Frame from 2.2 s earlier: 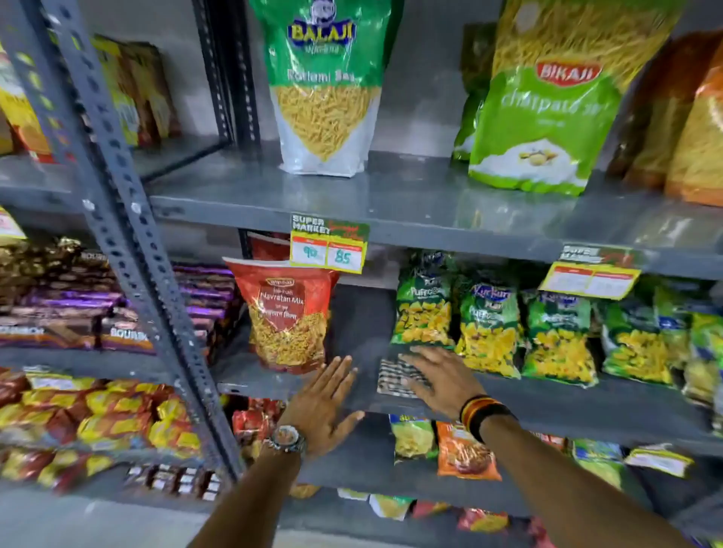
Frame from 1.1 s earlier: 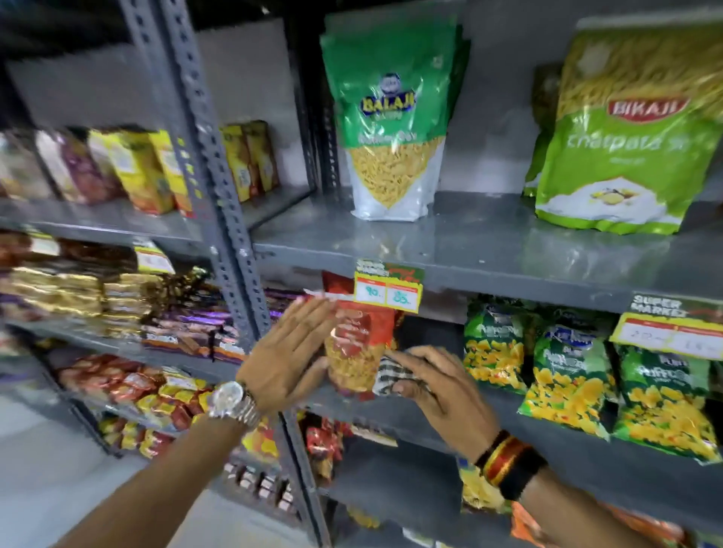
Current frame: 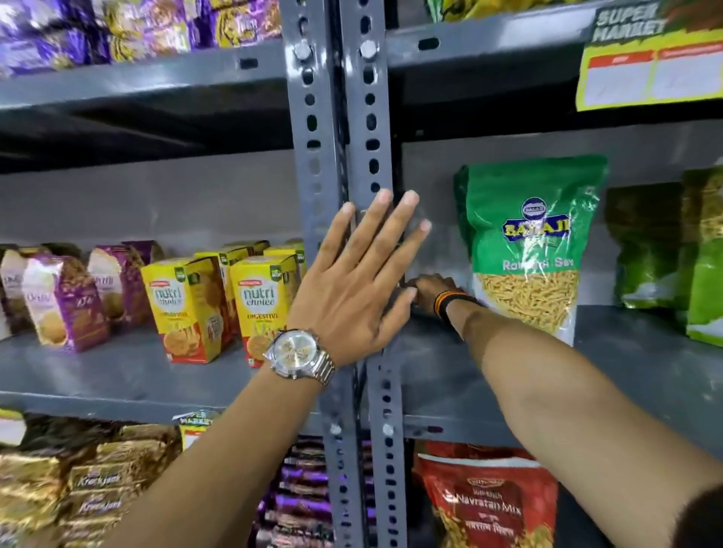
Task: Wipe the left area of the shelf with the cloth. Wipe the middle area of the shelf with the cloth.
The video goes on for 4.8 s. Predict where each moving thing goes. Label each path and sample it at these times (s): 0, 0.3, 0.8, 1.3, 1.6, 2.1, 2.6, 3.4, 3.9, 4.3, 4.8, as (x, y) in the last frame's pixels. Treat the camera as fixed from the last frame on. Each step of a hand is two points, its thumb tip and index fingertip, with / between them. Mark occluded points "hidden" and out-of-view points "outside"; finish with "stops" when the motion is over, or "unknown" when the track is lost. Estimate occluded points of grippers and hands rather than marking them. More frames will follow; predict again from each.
checkered cleaning cloth: (424, 310) (420, 322) (414, 340) (436, 351) (442, 389) (491, 357) (454, 373) (626, 434) (706, 426) (639, 345) outside
left hand: (407, 280)/(415, 214) (407, 280)/(416, 213) (405, 280)/(416, 214) (405, 278)/(417, 214) (404, 280)/(416, 216) (422, 284)/(418, 211) (419, 284)/(418, 213) (417, 285)/(417, 217) (546, 403)/(514, 331) (621, 448)/(551, 374) (624, 443)/(566, 371)
right hand: (409, 300)/(407, 289) (389, 308)/(388, 303) (400, 339)/(386, 327) (447, 362)/(418, 346) (448, 400)/(420, 383) (504, 356)/(484, 341) (462, 379)/(441, 362) (652, 440)/(602, 415) (721, 434)/(665, 412) (645, 350)/(622, 331) outside/(710, 324)

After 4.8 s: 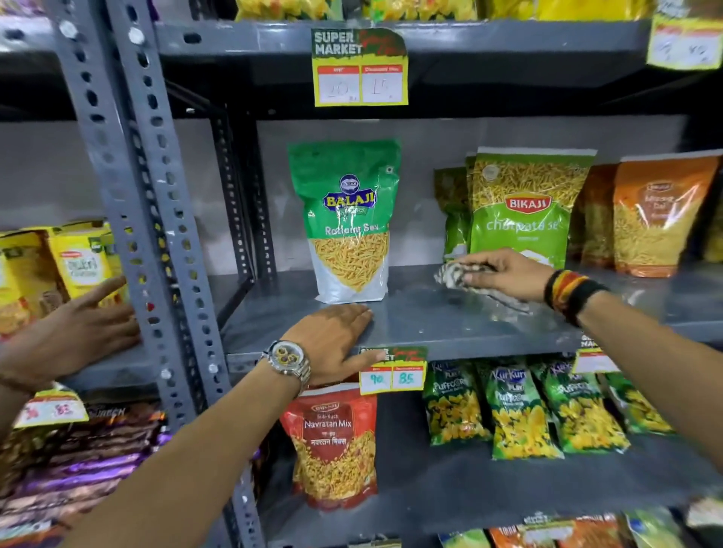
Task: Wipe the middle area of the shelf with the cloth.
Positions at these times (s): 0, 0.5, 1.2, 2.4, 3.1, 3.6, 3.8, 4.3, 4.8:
checkered cleaning cloth: (461, 277) (408, 247) (429, 283) (461, 293) (449, 333) (515, 281) (508, 290) (546, 293) (484, 287)
left hand: (381, 351)/(367, 310) (382, 348)/(375, 304) (380, 350)/(374, 306) (379, 349)/(371, 309) (380, 349)/(372, 310) (471, 341)/(443, 296) (476, 347)/(444, 302) stops
right hand: (467, 283)/(452, 267) (414, 250)/(407, 241) (426, 281)/(410, 273) (464, 293)/(453, 284) (456, 331)/(437, 322) (525, 281)/(509, 272) (517, 289)/(501, 279) (555, 296)/(538, 284) (491, 286)/(482, 277)

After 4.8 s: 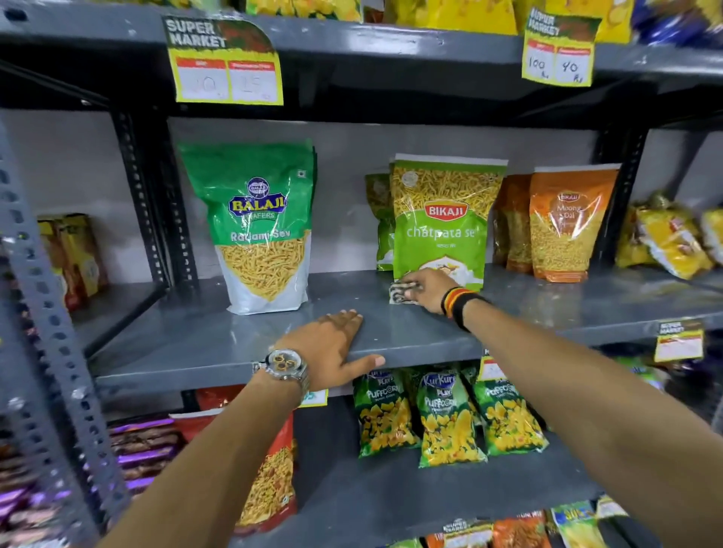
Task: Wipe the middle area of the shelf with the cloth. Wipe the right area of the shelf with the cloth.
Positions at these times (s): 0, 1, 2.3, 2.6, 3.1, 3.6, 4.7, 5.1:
checkered cleaning cloth: (402, 294) (535, 279) (477, 290) (503, 280) (541, 303) (556, 261) (478, 271) (483, 273)
left hand: (378, 359)/(358, 312) (399, 358)/(377, 308) (495, 344)/(446, 304) (496, 343)/(445, 305) (486, 345)/(445, 304) (510, 340)/(474, 298) (526, 338)/(483, 300) (528, 336)/(479, 300)
right hand: (408, 293)/(402, 284) (539, 283)/(523, 269) (482, 289)/(467, 281) (502, 280)/(486, 271) (550, 303)/(529, 292) (559, 262)/(545, 253) (483, 272)/(471, 266) (490, 273)/(476, 268)

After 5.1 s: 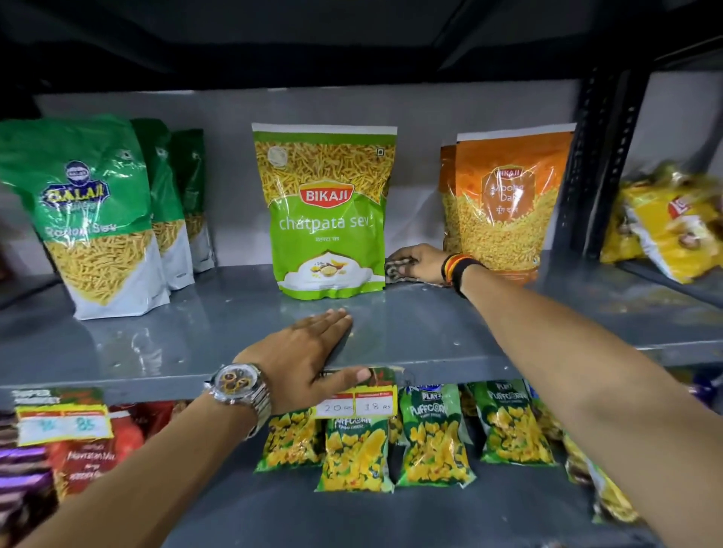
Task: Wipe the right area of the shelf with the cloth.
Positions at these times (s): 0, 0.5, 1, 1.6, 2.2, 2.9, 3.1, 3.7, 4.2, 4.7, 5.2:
checkered cleaning cloth: (399, 271) (446, 278) (508, 317) (484, 284) (545, 292) (583, 280) (576, 261) (643, 275) (656, 266) (578, 250) (569, 262)
left hand: (363, 370)/(351, 310) (362, 373)/(350, 314) (361, 374)/(347, 315) (427, 366)/(394, 306) (432, 369)/(396, 307) (524, 361)/(473, 301) (527, 360)/(471, 300) (518, 358)/(473, 302) (547, 361)/(500, 302) (554, 359)/(507, 293) (555, 359)/(515, 292)
right hand: (404, 272)/(393, 264) (441, 280)/(427, 266) (514, 321)/(492, 298) (494, 281)/(476, 271) (555, 295)/(532, 277) (589, 280)/(567, 268) (581, 261)/(564, 249) (650, 277)/(625, 264) (665, 268)/(642, 252) (587, 248)/(588, 247) (559, 260)/(539, 254)

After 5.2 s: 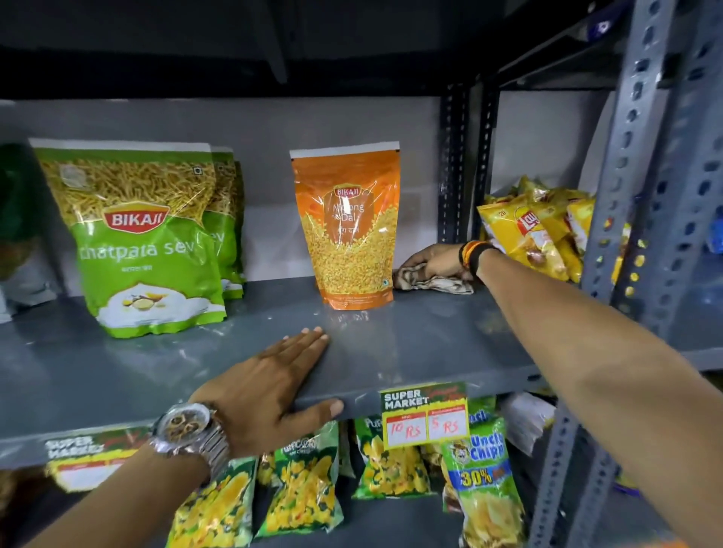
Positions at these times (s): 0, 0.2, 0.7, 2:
checkered cleaning cloth: (429, 281) (440, 286) (413, 293) (326, 540)
left hand: (338, 402)/(330, 323) (336, 402)/(328, 329) (233, 421)/(247, 340) outside
right hand: (417, 280)/(403, 273) (433, 285)/(417, 287) (410, 296)/(404, 283) (334, 541)/(316, 523)

